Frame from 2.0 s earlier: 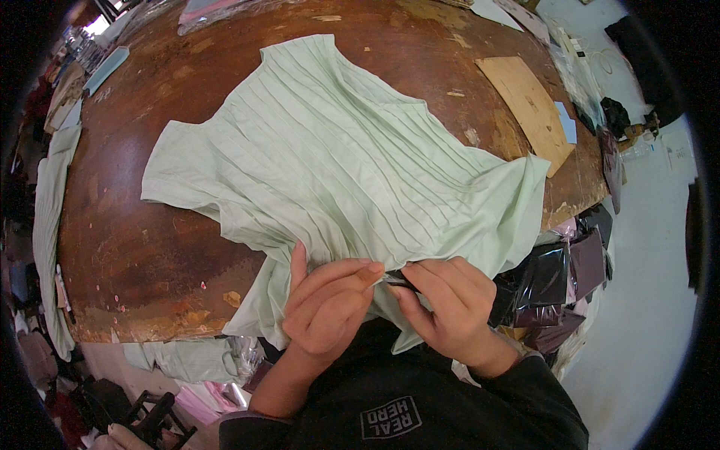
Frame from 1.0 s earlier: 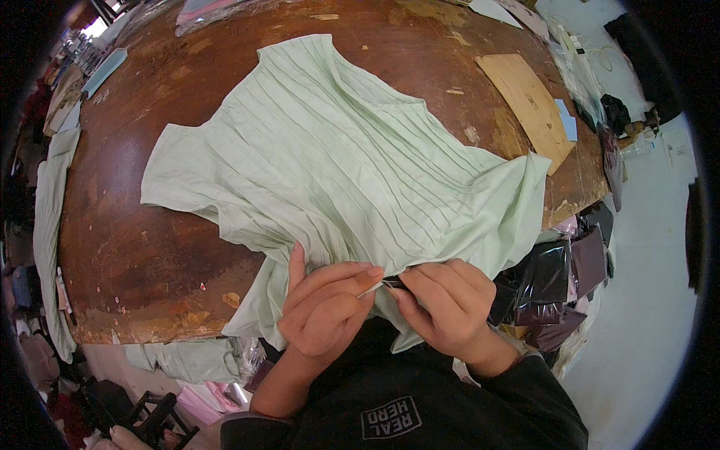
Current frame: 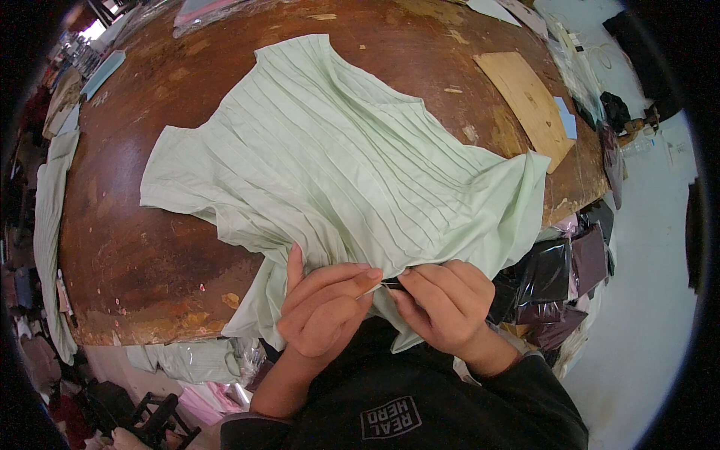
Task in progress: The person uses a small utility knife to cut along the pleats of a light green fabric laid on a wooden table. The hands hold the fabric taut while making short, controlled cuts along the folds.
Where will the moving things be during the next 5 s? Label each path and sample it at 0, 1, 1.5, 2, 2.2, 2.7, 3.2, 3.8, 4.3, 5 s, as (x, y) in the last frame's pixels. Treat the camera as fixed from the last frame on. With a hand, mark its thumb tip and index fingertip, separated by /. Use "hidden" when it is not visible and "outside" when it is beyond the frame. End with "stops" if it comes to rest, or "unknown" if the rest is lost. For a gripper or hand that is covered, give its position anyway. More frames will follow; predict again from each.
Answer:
yellow and black thread snips: (396, 283) (449, 292) (435, 291) (443, 299) (431, 292) (445, 293) (434, 293) (442, 284) (441, 278) (437, 298)
left hand: (368, 283)/(350, 307) (367, 282)/(358, 296) (363, 289)/(367, 289) (372, 277)/(378, 253) (364, 276)/(378, 260) (375, 279)/(381, 262) (364, 278)/(376, 265) (372, 280)/(386, 260) (375, 281)/(381, 268) (370, 284)/(382, 274)
right hand: (397, 289)/(406, 274) (406, 297)/(426, 256) (411, 274)/(412, 264) (405, 280)/(412, 270) (400, 278)/(404, 264) (403, 274)/(410, 269) (401, 275)/(398, 261) (400, 272)/(404, 262) (401, 268)/(404, 261) (406, 309)/(420, 280)

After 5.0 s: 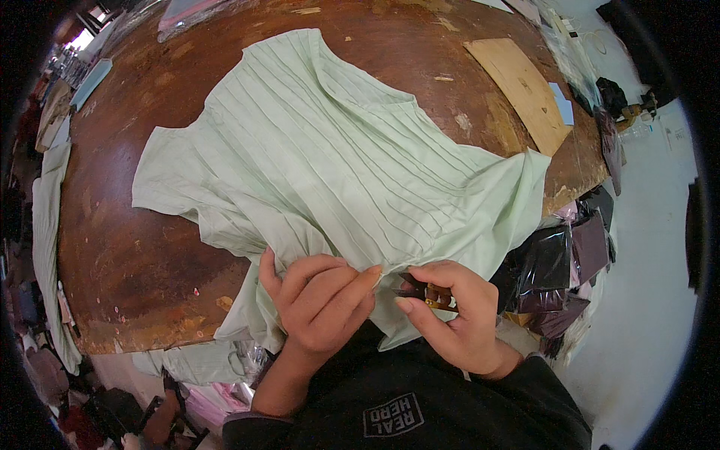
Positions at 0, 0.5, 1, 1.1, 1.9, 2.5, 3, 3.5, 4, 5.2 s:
yellow and black thread snips: (431, 295) (426, 292) (425, 293) (425, 293) (424, 330) (424, 327) (423, 326) stops
left hand: (362, 282)/(374, 272) (366, 288)/(377, 274) (366, 291)/(377, 274) (367, 291)/(378, 274) (369, 298)/(375, 291) (369, 299)/(373, 294) stops
right hand: (400, 306)/(413, 277) (400, 295)/(407, 273) (396, 298)/(406, 278) (397, 298)/(406, 278) (414, 307)/(393, 305) (409, 305)/(392, 304) stops

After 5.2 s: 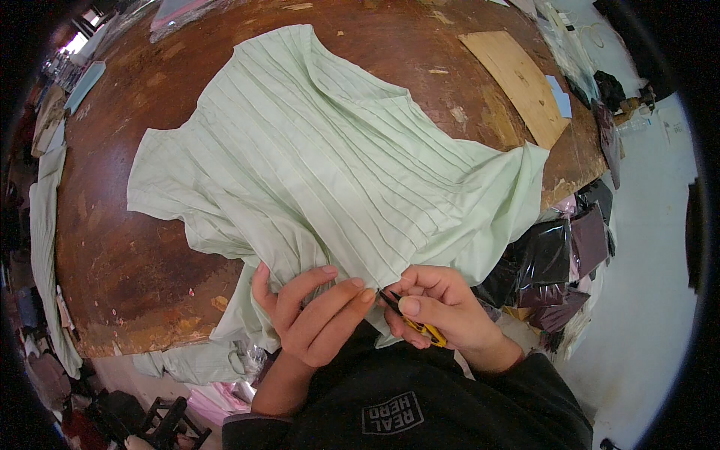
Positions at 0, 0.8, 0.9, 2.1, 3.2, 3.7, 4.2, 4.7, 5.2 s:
yellow and black thread snips: (415, 323) (425, 321) (430, 317) (422, 283) (440, 300) (434, 279) (396, 272) (380, 280) (374, 287)
left hand: (363, 299)/(367, 295) (363, 300)/(366, 299) (363, 298)/(366, 297) (362, 273)/(365, 271) (374, 279)/(375, 276) (374, 286)/(374, 280) (345, 279)/(337, 285) (343, 287)/(327, 287) (347, 288)/(330, 292)
right hand: (400, 300)/(384, 301) (417, 325)/(406, 296) (420, 322)/(412, 291) (395, 272)/(392, 252) (418, 317)/(421, 284) (416, 294)/(427, 261) (379, 291)/(385, 254) (379, 291)/(378, 258) (376, 295)/(373, 263)

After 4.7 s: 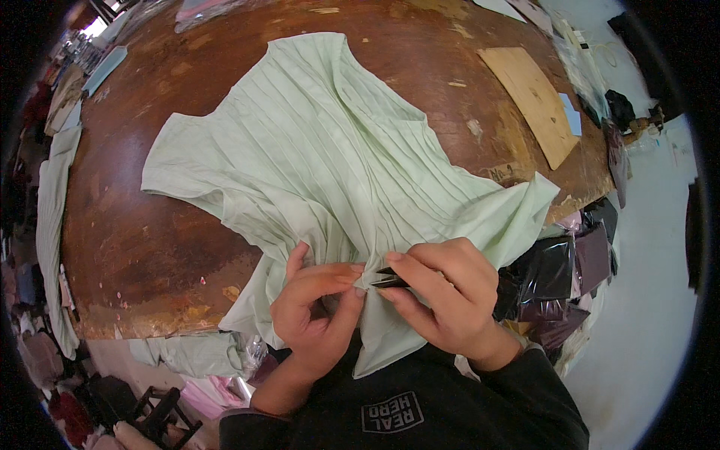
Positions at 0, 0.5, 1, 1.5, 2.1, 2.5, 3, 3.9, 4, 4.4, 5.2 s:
yellow and black thread snips: (394, 279) (388, 285) (386, 287) (382, 291) (377, 293) (378, 297) (381, 298) (385, 299) (394, 298) (422, 328) (421, 326)
left hand: (356, 285)/(342, 283) (361, 286)/(345, 288) (361, 288)/(343, 292) (357, 291)/(338, 294) (359, 290)/(343, 297) (362, 292)/(349, 301) (364, 294)/(350, 304) (367, 294)/(355, 304) (367, 294)/(355, 304) (373, 297)/(367, 308) (373, 302)/(365, 313)
right hand: (392, 290)/(394, 257) (388, 294)/(389, 262) (387, 294)/(390, 268) (380, 301)/(385, 269) (383, 297)/(384, 274) (385, 299)/(387, 279) (386, 303)/(387, 281) (388, 303)/(391, 282) (390, 304)/(397, 278) (419, 319)/(391, 312) (413, 300)/(387, 317)

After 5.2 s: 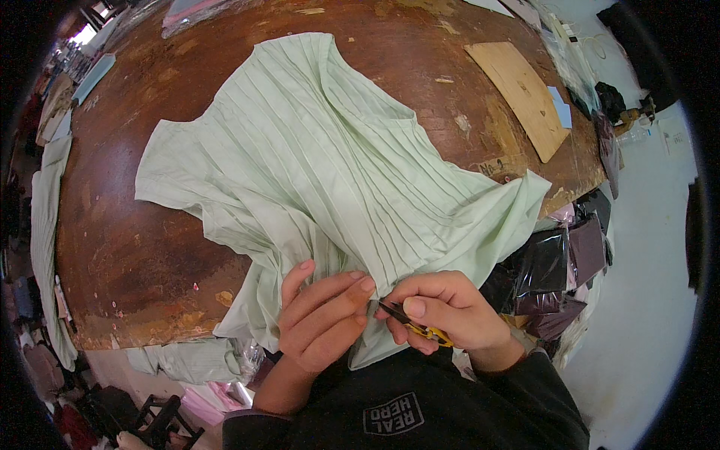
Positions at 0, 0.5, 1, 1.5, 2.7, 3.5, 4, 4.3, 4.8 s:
yellow and black thread snips: (414, 325) (410, 321) (409, 321) (426, 291) (431, 265) (417, 260) (394, 258) (391, 260) (385, 262)
left hand: (365, 303)/(357, 314) (366, 305)/(358, 316) (364, 302)/(357, 314) (367, 289)/(369, 278) (346, 247)/(356, 217) (357, 256)/(366, 235) (362, 262)/(367, 244) stops
right hand: (405, 300)/(380, 317) (395, 296)/(378, 316) (395, 303)/(380, 315) (426, 301)/(414, 268) (433, 287)/(419, 242) (397, 285)/(410, 240) (396, 269)/(399, 239) (391, 271)/(394, 241) (387, 272)/(391, 242)

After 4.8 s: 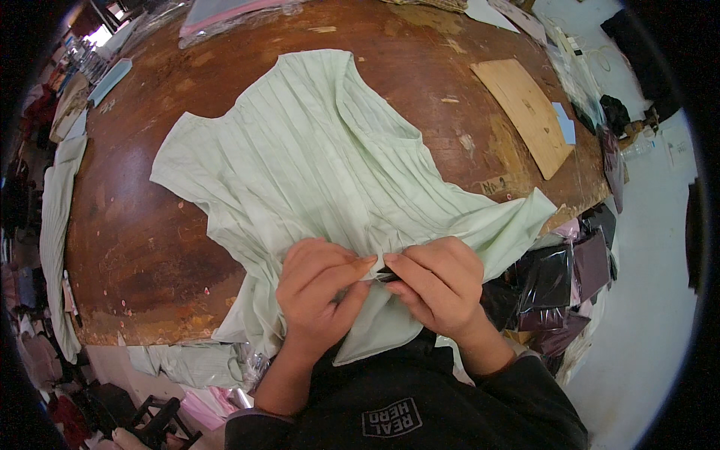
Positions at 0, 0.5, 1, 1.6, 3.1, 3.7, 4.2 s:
yellow and black thread snips: (388, 274) (388, 277) (384, 279) (417, 276) (412, 322) stops
left hand: (364, 278)/(370, 261) (365, 281)/(370, 266) (368, 284)/(370, 271) (369, 283)/(369, 272) (373, 286)/(372, 289) (371, 292)/(372, 288) (371, 296)/(373, 289)
right hand: (390, 283)/(394, 255) (387, 288)/(390, 259) (387, 287)/(391, 263) (402, 288)/(410, 257) (404, 294)/(382, 306) stops

